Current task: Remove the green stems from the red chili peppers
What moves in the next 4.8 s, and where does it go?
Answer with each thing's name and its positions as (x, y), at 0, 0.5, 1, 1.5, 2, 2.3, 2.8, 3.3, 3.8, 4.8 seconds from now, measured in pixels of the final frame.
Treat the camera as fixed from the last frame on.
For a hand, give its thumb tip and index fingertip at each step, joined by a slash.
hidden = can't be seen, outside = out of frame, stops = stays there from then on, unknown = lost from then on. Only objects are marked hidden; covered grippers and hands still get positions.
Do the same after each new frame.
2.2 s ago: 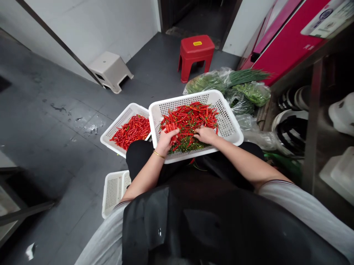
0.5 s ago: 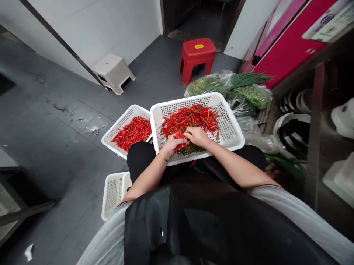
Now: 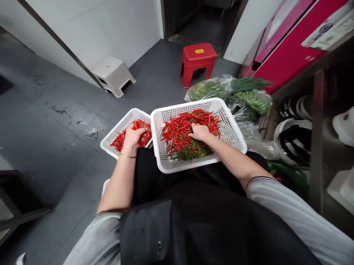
handful of red chili peppers: hidden hidden hidden hidden (188, 140) (190, 144) (184, 141) (177, 137) (179, 135) (170, 131)
left hand: (148, 129)/(144, 128) (122, 127)/(118, 126) (195, 152)/(196, 154) (177, 131)/(179, 130) (192, 142)/(190, 146) (192, 141)/(190, 148) (194, 145)/(188, 146) (183, 138)/(182, 139) (184, 130)/(184, 132) (174, 126)/(174, 129)
right hand: (189, 133)/(194, 127) (206, 144)/(206, 142) (194, 153)/(198, 157) (190, 136)/(191, 136) (192, 140)/(195, 143) (194, 146)/(198, 149) (191, 140)/(195, 144) (194, 129)/(199, 131) (193, 128)/(198, 128) (186, 132)/(186, 129)

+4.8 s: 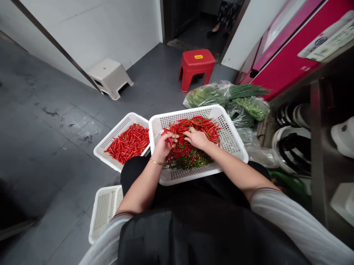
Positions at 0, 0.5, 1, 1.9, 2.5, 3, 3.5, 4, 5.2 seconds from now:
handful of red chili peppers: (170, 140) (175, 144) (178, 140) (169, 140) (173, 141) (175, 139) (186, 148) (184, 144) (180, 139)
left hand: (174, 135)/(174, 138) (182, 137)/(182, 141) (186, 141)/(183, 141) (171, 138)/(174, 141) (180, 138)/(179, 137) (185, 138)/(181, 142) (198, 149)/(190, 153) (194, 148)/(190, 148) (193, 141)/(187, 142)
right hand: (186, 140)/(186, 137) (199, 143)/(200, 140) (191, 142)/(194, 143) (189, 146)/(185, 140) (196, 135)/(200, 137) (197, 142)/(200, 145) (191, 155)/(198, 159) (196, 148)/(199, 153) (190, 136)/(193, 139)

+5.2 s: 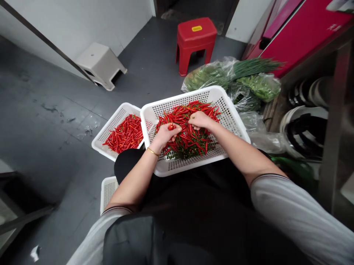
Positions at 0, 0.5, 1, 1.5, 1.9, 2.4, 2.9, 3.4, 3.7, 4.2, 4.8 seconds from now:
handful of red chili peppers: (171, 128) (170, 138) (181, 135) (176, 130) (172, 135) (174, 129) (171, 135) (180, 134) (175, 135) (176, 132) (184, 140)
left hand: (185, 130)/(179, 130) (178, 133)/(176, 135) (190, 134)/(184, 136) (186, 133)/(183, 131) (180, 130)/(175, 133) (185, 131)/(181, 131) (179, 130)/(175, 132) (190, 139)/(186, 136) (185, 135)/(181, 134) (186, 133)/(182, 133) (192, 151)/(182, 143)
right hand: (185, 124)/(187, 127) (190, 136)/(192, 133) (187, 124)/(187, 125) (188, 125)/(188, 127) (195, 123)/(195, 119) (189, 121)/(190, 125) (191, 126)/(194, 125) (186, 126)/(189, 135) (199, 143)/(201, 141) (186, 133)/(186, 136) (182, 146)/(190, 143)

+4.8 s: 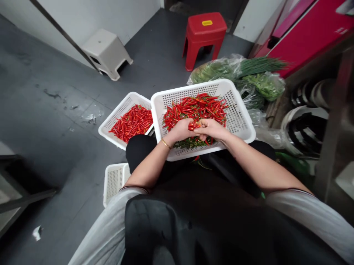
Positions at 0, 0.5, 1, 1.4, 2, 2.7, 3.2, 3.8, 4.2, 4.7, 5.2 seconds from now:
handful of red chili peppers: (193, 127) (182, 132) hidden hidden hidden hidden hidden hidden hidden hidden hidden
handful of red chili peppers: hidden hidden hidden hidden (194, 133) (193, 127) (192, 128) (192, 127) (187, 127) (191, 126) (192, 129)
left hand: (200, 137)/(191, 130) (193, 133)/(188, 135) unknown
right hand: (192, 132)/(198, 131) (190, 130)/(194, 130) (217, 130)/(219, 130) (208, 129)/(214, 135) (193, 126)/(198, 134) (198, 129)/(202, 133) (199, 118)/(199, 125) (200, 125)/(199, 127) (201, 131)/(207, 134) (196, 125)/(198, 130) (197, 123)/(201, 131)

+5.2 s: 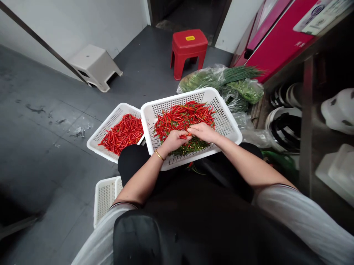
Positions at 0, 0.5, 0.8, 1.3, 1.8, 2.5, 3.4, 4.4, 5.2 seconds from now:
handful of red chili peppers: (184, 137) (174, 132) (186, 136) (160, 126) (168, 126) (172, 134) (174, 135) (167, 131) (172, 136)
left hand: (193, 140)/(190, 143) (182, 129)/(176, 135) (189, 136)/(189, 138) (163, 121)/(164, 123) (179, 123)/(173, 127) (175, 121)/(175, 129) (179, 128)/(175, 133) (173, 121)/(169, 127) (178, 128)/(176, 133)
right hand: (187, 131)/(193, 137) (194, 135)/(192, 135) (192, 134)/(194, 134) (179, 132)/(182, 128) (176, 131)/(177, 134) (173, 146)/(185, 151) (182, 146)/(185, 147) (183, 120)/(184, 120) (179, 126)/(182, 129)

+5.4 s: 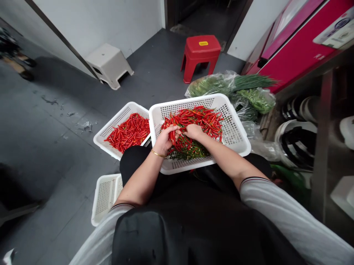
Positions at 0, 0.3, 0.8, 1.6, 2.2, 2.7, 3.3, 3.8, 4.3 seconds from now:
left hand: (179, 127)/(177, 130) (182, 126)/(175, 129) (188, 134)/(182, 132) (180, 132)/(177, 132) (182, 129)/(182, 131) (175, 128)/(172, 128) (183, 131)/(178, 133) (187, 134)/(183, 135) (184, 135)/(182, 131)
right hand: (184, 132)/(188, 131) (190, 130)/(193, 129) (185, 130)/(188, 133) (191, 129)/(193, 128) (183, 142)/(188, 147) (186, 119)/(186, 117) (194, 136)/(195, 137) (183, 139)/(183, 144) (192, 130)/(195, 129)

